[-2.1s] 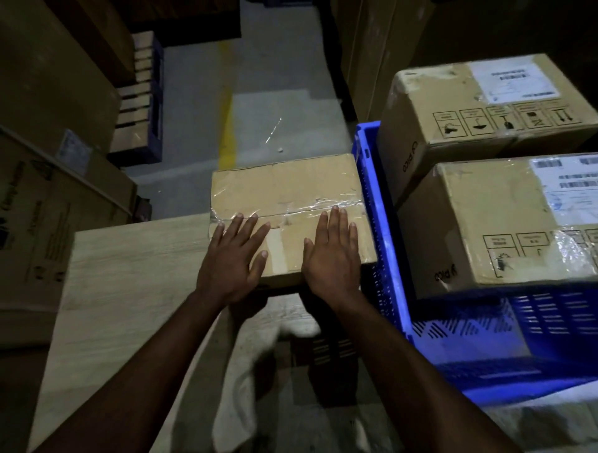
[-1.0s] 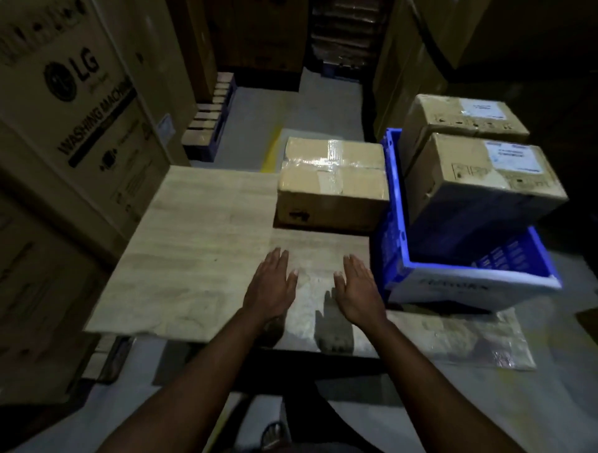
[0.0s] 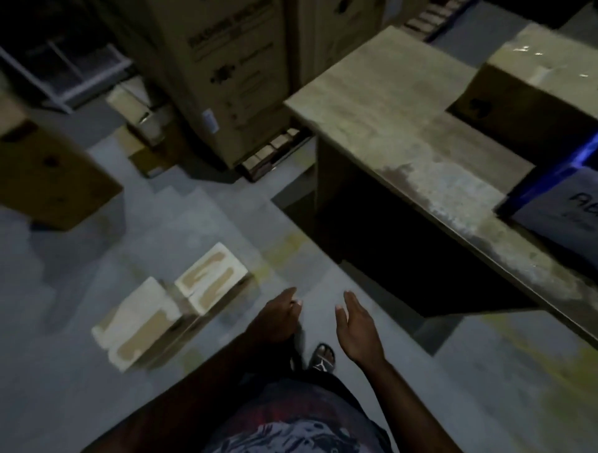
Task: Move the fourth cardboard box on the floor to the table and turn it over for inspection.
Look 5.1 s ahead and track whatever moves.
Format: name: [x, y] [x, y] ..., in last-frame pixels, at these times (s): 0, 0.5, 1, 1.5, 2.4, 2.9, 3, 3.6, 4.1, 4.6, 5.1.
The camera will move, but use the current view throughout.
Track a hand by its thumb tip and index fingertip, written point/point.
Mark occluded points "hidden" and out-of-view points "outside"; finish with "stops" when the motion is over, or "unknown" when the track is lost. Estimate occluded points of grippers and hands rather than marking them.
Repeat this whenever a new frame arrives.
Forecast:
PICO cardboard box with torn pale patches: [138, 324] [138, 324] [138, 324] [138, 324] [137, 317] [98, 311] [84, 311] [87, 307] [190, 279] [269, 223] [322, 158]
left hand: [299, 299]/[293, 288] [166, 362]/[168, 351] [39, 428]/[54, 425] [49, 383]/[63, 387] [116, 339]/[111, 346] [63, 331]/[58, 339] [46, 330]/[42, 340] [40, 308]/[46, 304] [148, 259]/[152, 250] [228, 197]/[230, 191] [283, 132]/[288, 127]
right hand: [340, 306]/[347, 292] [213, 346]/[226, 325] [93, 417]/[117, 393] [113, 350]/[133, 342] [156, 301]/[172, 295] [122, 292]/[143, 291] [112, 289]/[137, 290] [135, 301]/[148, 310] [237, 307]/[247, 301] [317, 260]/[317, 254] [362, 194]/[365, 191]

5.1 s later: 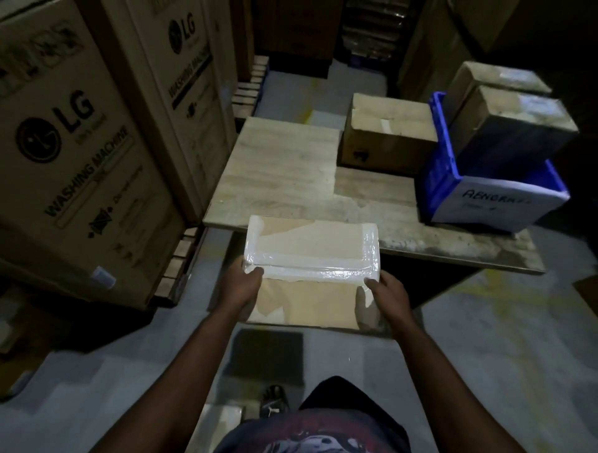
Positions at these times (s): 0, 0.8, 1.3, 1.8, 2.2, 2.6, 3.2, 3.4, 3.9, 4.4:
PICO cardboard box with torn pale patches: [312, 272] [330, 187] [328, 179] [326, 171] [326, 156] [321, 152] [319, 146] [320, 152] [320, 155] [315, 167]
left hand: [259, 270]/[258, 261] [282, 191]/[271, 179] [282, 183]/[273, 183] [279, 180]/[279, 190] [278, 145]/[280, 156] [272, 146]/[271, 146] [264, 135]/[272, 145] [255, 158]/[269, 169] [263, 165]/[267, 178] [265, 170]/[260, 169]
right hand: [367, 282]/[364, 277] [370, 204]/[371, 195] [369, 198]/[376, 204] [373, 196]/[369, 204] [374, 174]/[377, 172] [366, 162]/[372, 157] [370, 150]/[366, 150] [378, 173]/[365, 175] [379, 173]/[365, 177] [354, 186]/[360, 180]

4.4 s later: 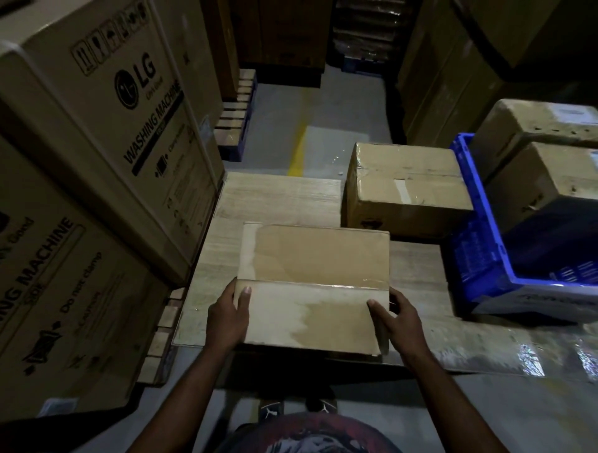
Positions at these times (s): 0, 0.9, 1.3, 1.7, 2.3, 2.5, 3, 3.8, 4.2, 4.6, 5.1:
PICO cardboard box with torn pale patches: [314, 287] [310, 275] [313, 275] [316, 280] [317, 276] [316, 273] [322, 266] [297, 261] [315, 266] [312, 269] [316, 263]
left hand: [246, 287]/[240, 277] [248, 279]/[244, 290] [239, 283]/[241, 302] [230, 269]/[244, 282] [249, 263]/[239, 247] [250, 256]/[239, 240] [250, 270]/[246, 262] [297, 253]/[293, 218] [283, 263]/[276, 235] [275, 266]/[271, 238] [269, 260]/[271, 233]
right hand: [370, 302]/[378, 288] [378, 295]/[366, 298] [402, 298]/[378, 297] [413, 279]/[396, 269] [392, 274]/[392, 257] [390, 265]/[391, 253] [391, 253]/[403, 214] [374, 258]/[371, 256] [373, 247]/[379, 235] [371, 255]/[385, 233] [354, 222]/[364, 193]

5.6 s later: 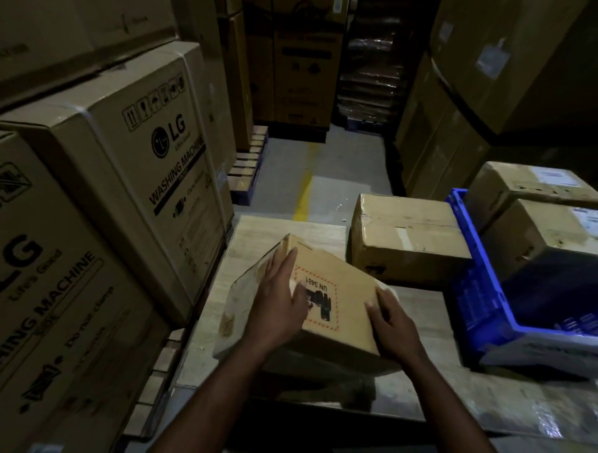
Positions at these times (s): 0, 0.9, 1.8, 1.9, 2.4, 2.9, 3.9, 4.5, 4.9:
PICO cardboard box with torn pale patches: [310, 306] [328, 317] [317, 294] [316, 292] [306, 299] [319, 306] [297, 317] [297, 316] [292, 321]
left hand: [302, 279]/[294, 243] [282, 307]/[263, 281] [310, 277]/[287, 234] [286, 280]/[273, 237] [261, 295]/[249, 258] [287, 341]/[266, 311] [264, 297]/[250, 300] [291, 282]/[287, 256] [285, 285]/[273, 262]
right hand: [365, 296]/[374, 285] [386, 309]/[395, 295] [388, 275]/[381, 260] [389, 288]/[394, 268] [370, 286]/[360, 281] [383, 325]/[372, 315] [331, 312]/[342, 291] [323, 382]/[343, 328] [348, 372]/[360, 318]

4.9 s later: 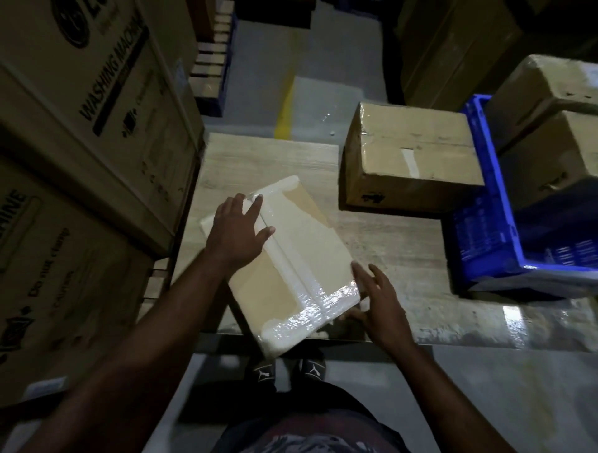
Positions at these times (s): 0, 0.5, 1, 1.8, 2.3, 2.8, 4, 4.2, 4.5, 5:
PICO cardboard box with torn pale patches: [282, 266] [284, 270] [288, 278] [292, 267] [290, 267] [289, 264] [280, 266] [285, 270] [297, 253] [293, 259]
left hand: [272, 226]/[256, 198] [238, 270]/[209, 246] [246, 298]/[219, 269] [277, 285]/[272, 249] [271, 277]/[270, 252] [270, 251]/[262, 221] [220, 230]/[205, 239] [220, 225]/[213, 235] [209, 208]/[212, 224] [203, 250]/[202, 249]
right hand: [343, 315]/[358, 260] [341, 260]/[340, 256] [334, 271]/[356, 243] [298, 290]/[307, 260] [304, 276]/[308, 259] [307, 254]/[323, 226] [352, 248]/[339, 260] [357, 244]/[348, 256] [397, 224]/[375, 233] [379, 254]/[369, 259]

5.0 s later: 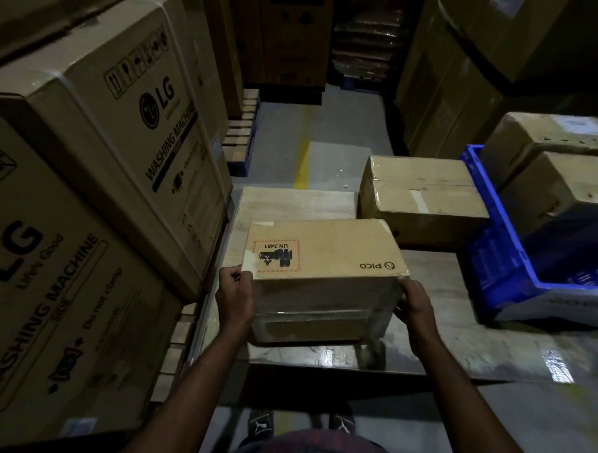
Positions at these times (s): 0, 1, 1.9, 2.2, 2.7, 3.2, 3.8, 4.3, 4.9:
left hand: [248, 270]/[247, 271] [296, 282]/[294, 253] [299, 259]/[286, 227] [290, 239]/[279, 221] [281, 236]/[267, 220] [248, 233]/[268, 259] [257, 258]/[268, 246] [262, 309]/[258, 296] [302, 308]/[295, 285]
right hand: [398, 273]/[390, 280] [329, 282]/[328, 255] [336, 250]/[340, 240] [344, 237]/[349, 223] [355, 234]/[360, 222] [392, 242]/[384, 255] [403, 268]/[402, 267] [386, 303]/[391, 291] [332, 308]/[334, 281]

